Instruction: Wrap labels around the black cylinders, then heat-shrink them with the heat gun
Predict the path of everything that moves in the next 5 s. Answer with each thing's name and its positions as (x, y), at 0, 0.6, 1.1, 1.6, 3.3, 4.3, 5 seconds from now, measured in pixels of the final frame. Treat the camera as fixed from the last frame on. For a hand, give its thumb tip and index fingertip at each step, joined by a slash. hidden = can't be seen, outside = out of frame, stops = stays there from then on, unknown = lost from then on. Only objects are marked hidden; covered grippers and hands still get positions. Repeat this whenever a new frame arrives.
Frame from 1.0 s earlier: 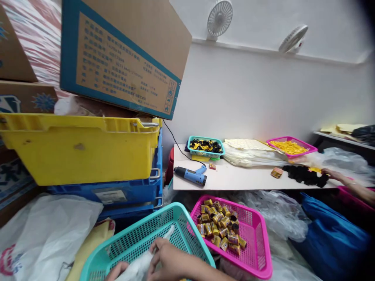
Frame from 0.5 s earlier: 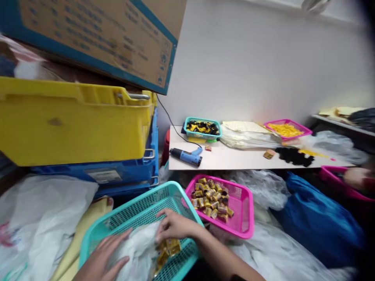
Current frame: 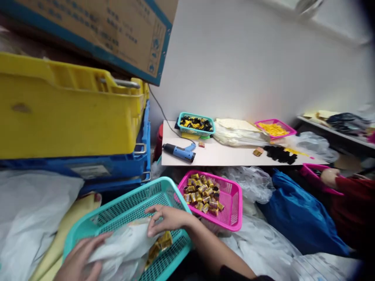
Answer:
small white plastic bag: (122, 251) outside outside outside (100, 275) (106, 269) (118, 234)
right hand: (147, 245)/(146, 238) (143, 227)/(143, 230) outside (119, 228)/(122, 227) (113, 217)/(110, 218) (160, 195)/(165, 198) (134, 206)/(135, 207)

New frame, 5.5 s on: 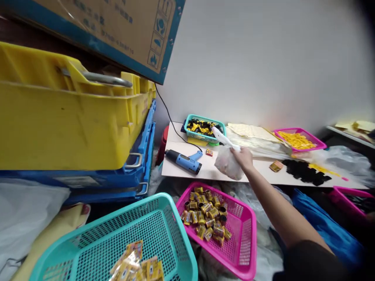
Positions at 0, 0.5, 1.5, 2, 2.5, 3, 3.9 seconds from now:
small white plastic bag: (229, 161) (221, 157) stops
large teal mesh basket: (120, 250) (125, 273) outside stops
bunch of yellow labels: (138, 265) (138, 265) outside outside outside (114, 271) (112, 262)
right hand: (231, 149)/(232, 150) (216, 150)/(224, 147) outside outside outside/(137, 263) (115, 279)/(119, 263) outside

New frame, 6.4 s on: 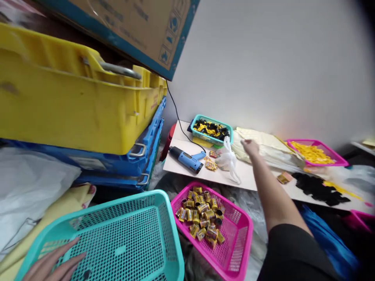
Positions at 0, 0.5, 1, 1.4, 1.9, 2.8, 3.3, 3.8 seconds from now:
small white plastic bag: (226, 159) (240, 154) (154, 214) (110, 246) (132, 230) (56, 278) outside (101, 252)
right hand: (242, 139)/(245, 141) (248, 143)/(248, 141) (171, 199)/(161, 193) (113, 238)/(114, 221) (135, 223)/(139, 213) unknown

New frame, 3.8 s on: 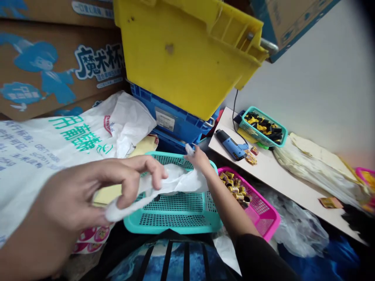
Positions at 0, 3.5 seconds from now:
small white plastic bag: (179, 180) (279, 162)
right hand: (187, 152)/(194, 146) (221, 211)/(223, 204)

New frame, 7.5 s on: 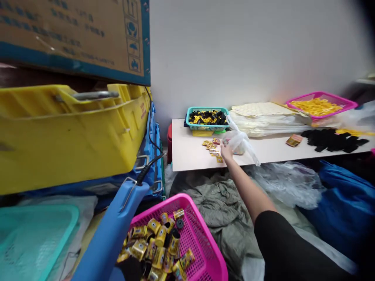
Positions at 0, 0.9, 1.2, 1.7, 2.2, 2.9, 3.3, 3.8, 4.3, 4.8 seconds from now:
pink basket of labeled cylinders: (167, 246) (167, 246) (167, 246) (167, 246) (174, 263) (176, 265) (178, 264) (171, 251) (168, 260) (169, 262)
blue heat gun: hidden (188, 178) (238, 178) (251, 173) (248, 182) (233, 179) (217, 173) (224, 154) (256, 160) (260, 170)

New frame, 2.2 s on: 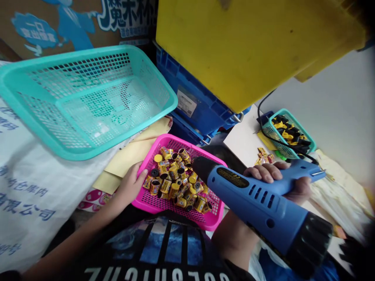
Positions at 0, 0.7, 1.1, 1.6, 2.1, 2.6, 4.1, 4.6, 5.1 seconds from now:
pink basket of labeled cylinders: (179, 182) (180, 184) (182, 185) (181, 176) (177, 177) (177, 178) (179, 175) (178, 174) (180, 172)
blue heat gun: (264, 203) (244, 188) (229, 172) (258, 174) (299, 211) (279, 202) hidden (275, 214) hidden
left hand: (146, 168)/(146, 162) (146, 168)/(149, 163) (145, 169)/(148, 164) (138, 168)/(140, 161) (134, 171)/(137, 165) (135, 173)/(136, 167) (140, 173)/(141, 167) (143, 171)/(144, 165) (148, 165)/(148, 160)
right hand: (313, 182)/(285, 167) (282, 162)/(263, 155) (260, 140)/(242, 137) (301, 142)/(266, 136) outside/(339, 162) (349, 181)/(302, 164) unknown

